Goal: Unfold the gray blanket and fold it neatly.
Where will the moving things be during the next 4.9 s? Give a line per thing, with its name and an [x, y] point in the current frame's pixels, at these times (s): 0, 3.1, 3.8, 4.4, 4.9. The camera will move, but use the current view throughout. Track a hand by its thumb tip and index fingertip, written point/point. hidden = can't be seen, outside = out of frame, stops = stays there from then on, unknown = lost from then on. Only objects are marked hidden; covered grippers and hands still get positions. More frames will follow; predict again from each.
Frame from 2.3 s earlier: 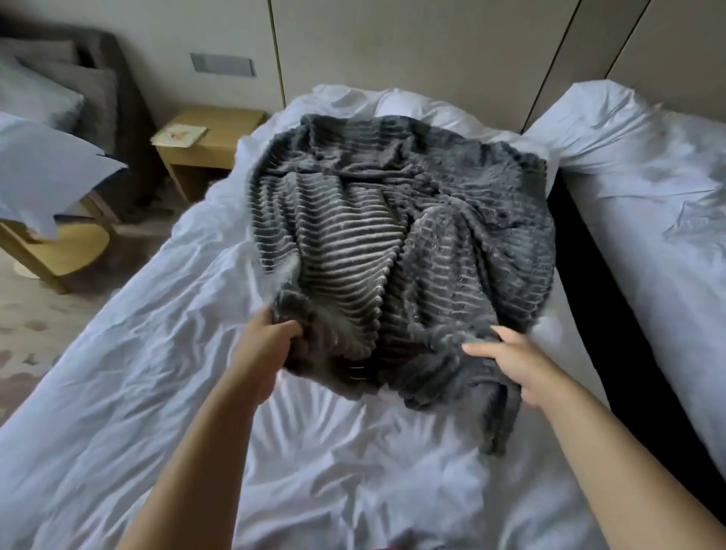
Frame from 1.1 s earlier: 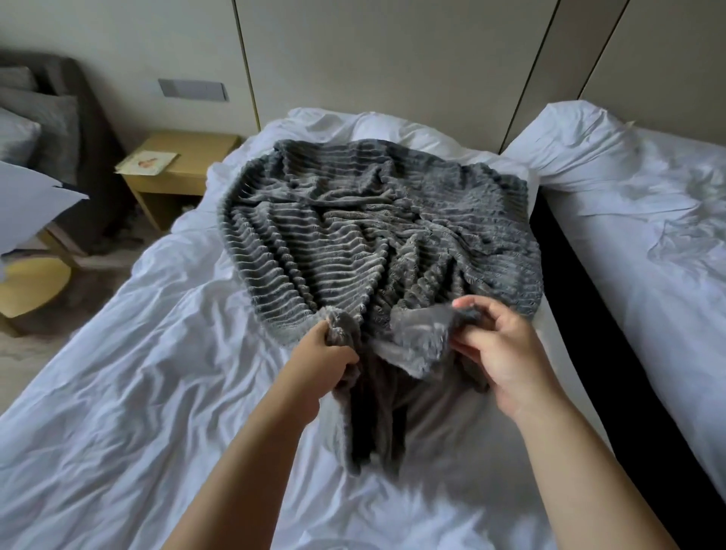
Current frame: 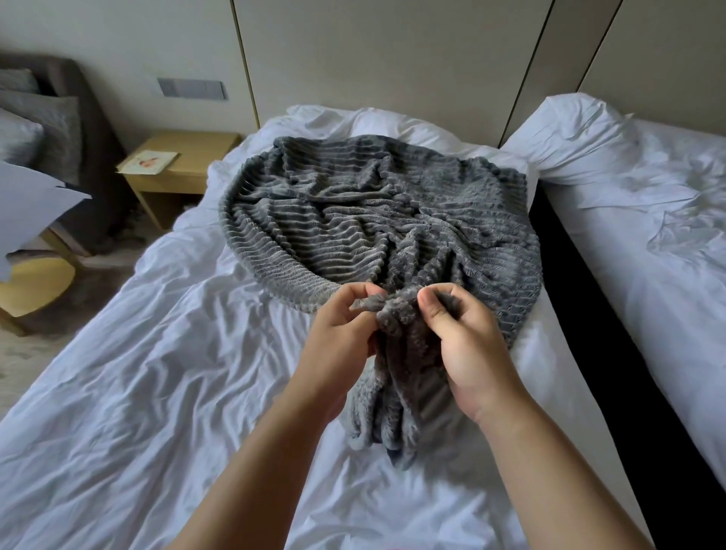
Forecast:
gray ribbed blanket: [386, 244] [273, 441] outside [312, 470] [305, 405]
left hand: [380, 318]/[392, 303] outside outside outside outside
right hand: [416, 289]/[407, 302] outside outside outside [349, 549]/outside

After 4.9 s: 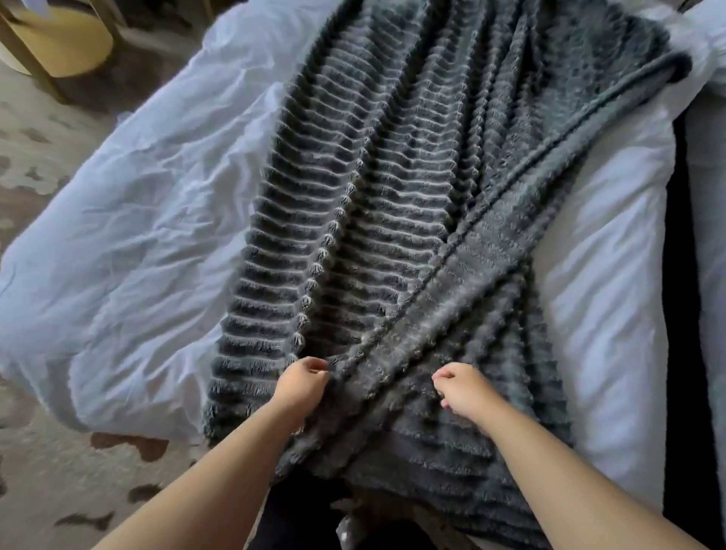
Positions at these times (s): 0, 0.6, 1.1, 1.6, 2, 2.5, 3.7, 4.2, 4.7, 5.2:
gray ribbed blanket: [414, 244] [424, 235] [421, 215] [427, 231] [401, 228] [343, 261] [355, 196] [366, 135] [357, 126] [391, 173]
left hand: [327, 371]/[328, 365] [391, 390]/[389, 397] [374, 389]/[347, 364] [403, 434]/[395, 426] [291, 376]/[293, 353] [233, 368]/[222, 367] [279, 247]/[257, 245] [311, 191]/[297, 187] [290, 184]/[273, 205] [275, 231]/[257, 214]
right hand: [438, 378]/[433, 387] [422, 282]/[445, 292] [427, 238]/[429, 230] [441, 267]/[441, 265] [391, 186]/[392, 191] [276, 271]/[259, 255] [342, 213]/[337, 211] [343, 128]/[356, 131] [337, 146]/[331, 137] [467, 285]/[474, 278]

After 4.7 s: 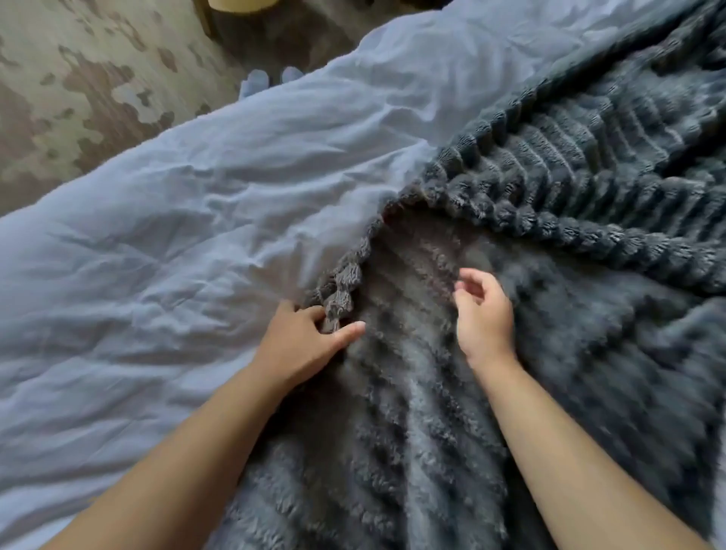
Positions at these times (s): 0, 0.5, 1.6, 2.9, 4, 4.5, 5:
gray ribbed blanket: [510, 295] [521, 374] outside hidden hidden hidden [486, 481]
left hand: [357, 323]/[317, 343] [301, 377]/[291, 336] outside unknown
right hand: [460, 289]/[457, 269] outside outside unknown

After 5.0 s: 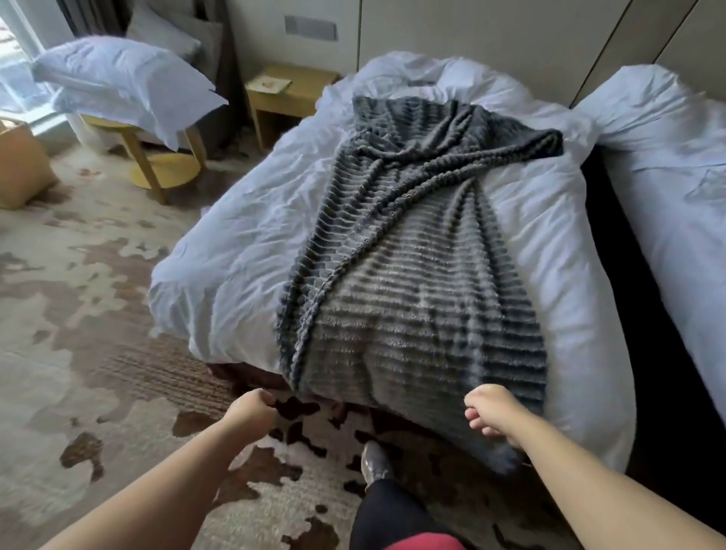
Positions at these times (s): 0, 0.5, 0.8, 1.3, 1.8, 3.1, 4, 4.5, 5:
gray ribbed blanket: [414, 249] [414, 249] [414, 226] [394, 221] [402, 218] [410, 240] [415, 235] [404, 256] [407, 250]
left hand: [271, 414]/[273, 420] [326, 288]/[332, 285] [357, 250]/[348, 241] [334, 218]/[331, 213] [313, 253]/[302, 256] [340, 212]/[344, 217] [344, 177]/[343, 190] [302, 272]/[302, 272] [362, 270]/[354, 260]
right hand: [472, 405]/[466, 410] [410, 276]/[407, 279] [384, 231]/[384, 231] [344, 172]/[348, 176] [354, 216]/[351, 214] [480, 249]/[478, 253] [495, 214]/[499, 223] [493, 317]/[497, 325] [430, 261]/[428, 257]

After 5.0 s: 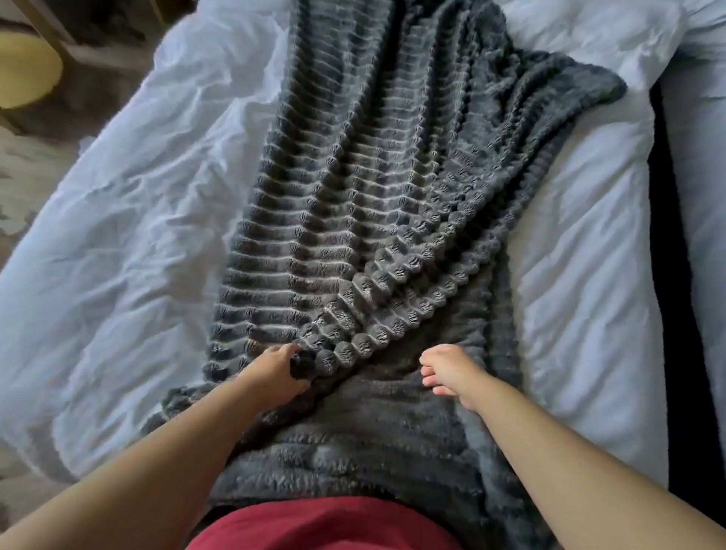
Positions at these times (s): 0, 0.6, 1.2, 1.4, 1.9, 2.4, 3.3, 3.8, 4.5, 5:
gray ribbed blanket: [386, 272] [377, 223] [354, 226] [358, 222] [379, 225] [385, 226] [416, 209] [436, 198] [392, 294] [388, 280]
left hand: [307, 384]/[297, 344] [301, 298]/[308, 314] [240, 249]/[225, 250] [258, 222]/[247, 229] [275, 195]/[278, 211] [292, 164]/[283, 167] [311, 221]/[308, 229] [254, 125]/[259, 146] [280, 312]/[274, 292] [298, 322]/[289, 326]
right hand: [424, 365]/[421, 363] [386, 177]/[394, 182] [302, 204]/[298, 193] [375, 208]/[369, 200] [484, 272]/[480, 275] [525, 241]/[521, 236] [522, 218]/[529, 216] [601, 237]/[583, 246] [459, 314]/[456, 314] [412, 255]/[410, 257]

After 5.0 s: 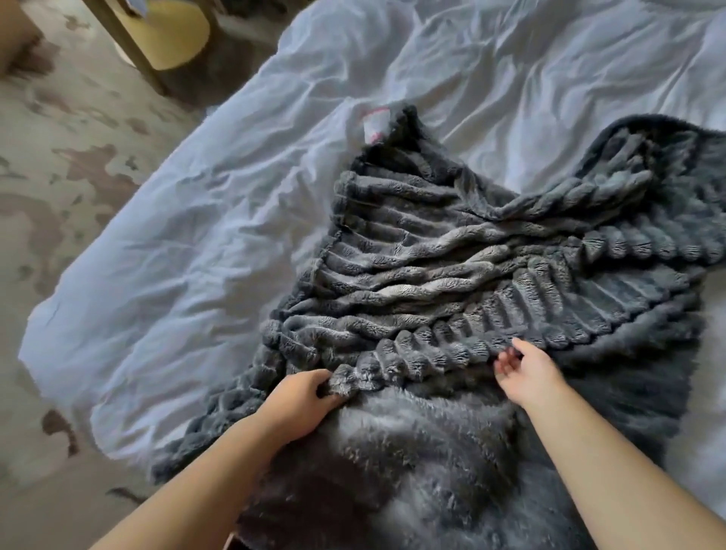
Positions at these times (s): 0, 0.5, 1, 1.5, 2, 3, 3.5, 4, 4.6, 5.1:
gray ribbed blanket: [465, 374] [419, 328] [454, 316] [477, 311] hidden hidden [488, 326] [423, 370] [401, 322] [382, 299]
left hand: [342, 391]/[330, 390] [251, 328]/[256, 338] [327, 264]/[302, 247] [379, 195]/[372, 206] unknown
right hand: [504, 339]/[501, 342] [365, 184]/[362, 175] [581, 334]/[576, 330] [623, 323]/[621, 337] unknown

